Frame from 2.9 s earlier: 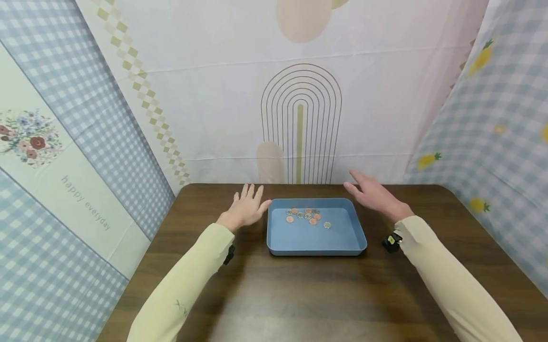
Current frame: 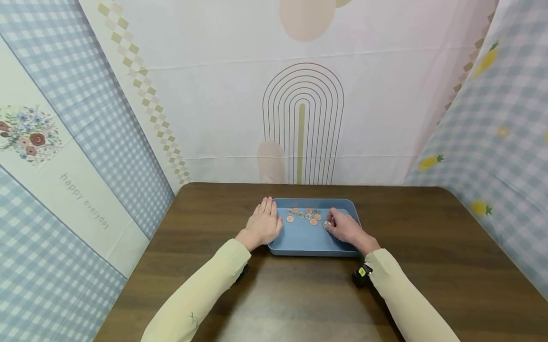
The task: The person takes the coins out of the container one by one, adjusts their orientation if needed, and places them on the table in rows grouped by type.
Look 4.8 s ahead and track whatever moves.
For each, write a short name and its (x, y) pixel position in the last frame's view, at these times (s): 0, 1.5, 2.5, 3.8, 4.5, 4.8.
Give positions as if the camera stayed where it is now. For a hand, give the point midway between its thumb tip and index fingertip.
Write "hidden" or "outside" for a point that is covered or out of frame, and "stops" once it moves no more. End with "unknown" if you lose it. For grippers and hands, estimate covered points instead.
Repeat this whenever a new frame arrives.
silver coin: (328, 224) (313, 224) (296, 249) (284, 276) (283, 280) (286, 276)
right hand: (329, 224) (317, 226) (299, 247) (288, 273) stops

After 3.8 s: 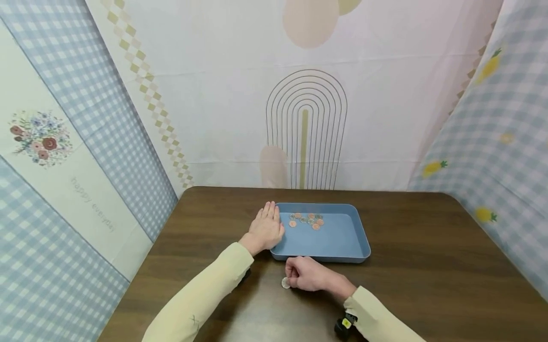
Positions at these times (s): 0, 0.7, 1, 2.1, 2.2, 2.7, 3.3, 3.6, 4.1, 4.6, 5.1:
right hand: (290, 279) (290, 281) (292, 279) (309, 238) (310, 234) (313, 220) (316, 214) (320, 214) (321, 214) (323, 218) (325, 219)

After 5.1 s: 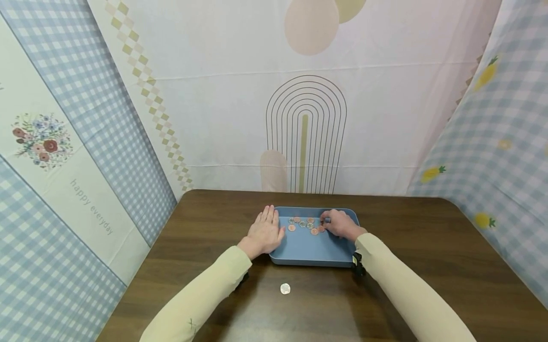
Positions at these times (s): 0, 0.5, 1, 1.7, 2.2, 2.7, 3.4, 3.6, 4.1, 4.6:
silver coin: (325, 222) (325, 223) (324, 228) (319, 232) (315, 239) (310, 252) (301, 263) (299, 268) (295, 283) (297, 288)
right hand: (323, 224) (326, 224) (324, 229) (319, 233) (316, 242) (310, 255) (304, 262) (302, 266) (297, 282) (299, 286)

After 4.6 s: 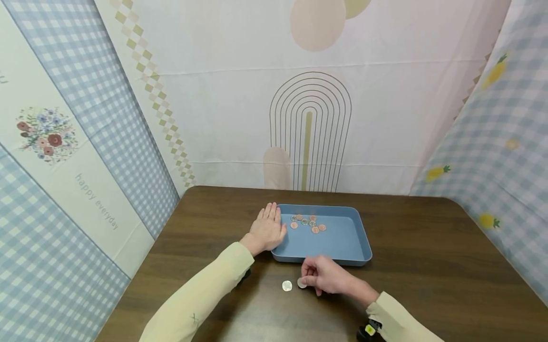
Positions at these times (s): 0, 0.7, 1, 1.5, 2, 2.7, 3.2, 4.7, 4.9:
right hand: (304, 282) (303, 284) (302, 283) (302, 270) (304, 255) (308, 231) (312, 223) (316, 217) (318, 218)

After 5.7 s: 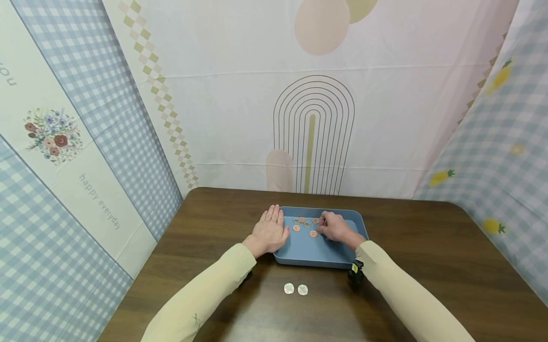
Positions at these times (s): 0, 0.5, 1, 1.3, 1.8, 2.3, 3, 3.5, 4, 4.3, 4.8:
silver coin: (321, 225) (322, 226) (321, 236) (320, 246) (319, 254) (319, 262) (315, 282) (317, 291) stops
right hand: (322, 227) (322, 228) (322, 236) (321, 243) (320, 252) (319, 261) (316, 282) (319, 291) (320, 286) stops

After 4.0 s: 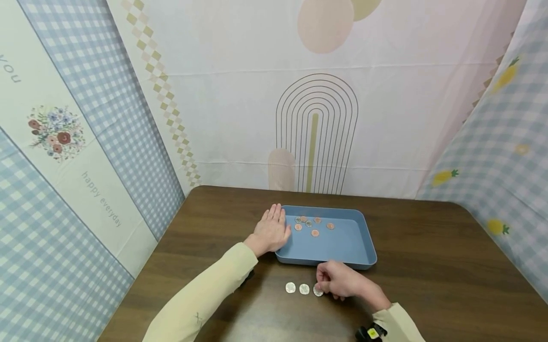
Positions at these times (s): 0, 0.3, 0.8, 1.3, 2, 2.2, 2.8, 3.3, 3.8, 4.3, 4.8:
right hand: (320, 287) (321, 286) (320, 286) (318, 279) (317, 252) (317, 244) (314, 230) (310, 222) (309, 226) (301, 221) (302, 223)

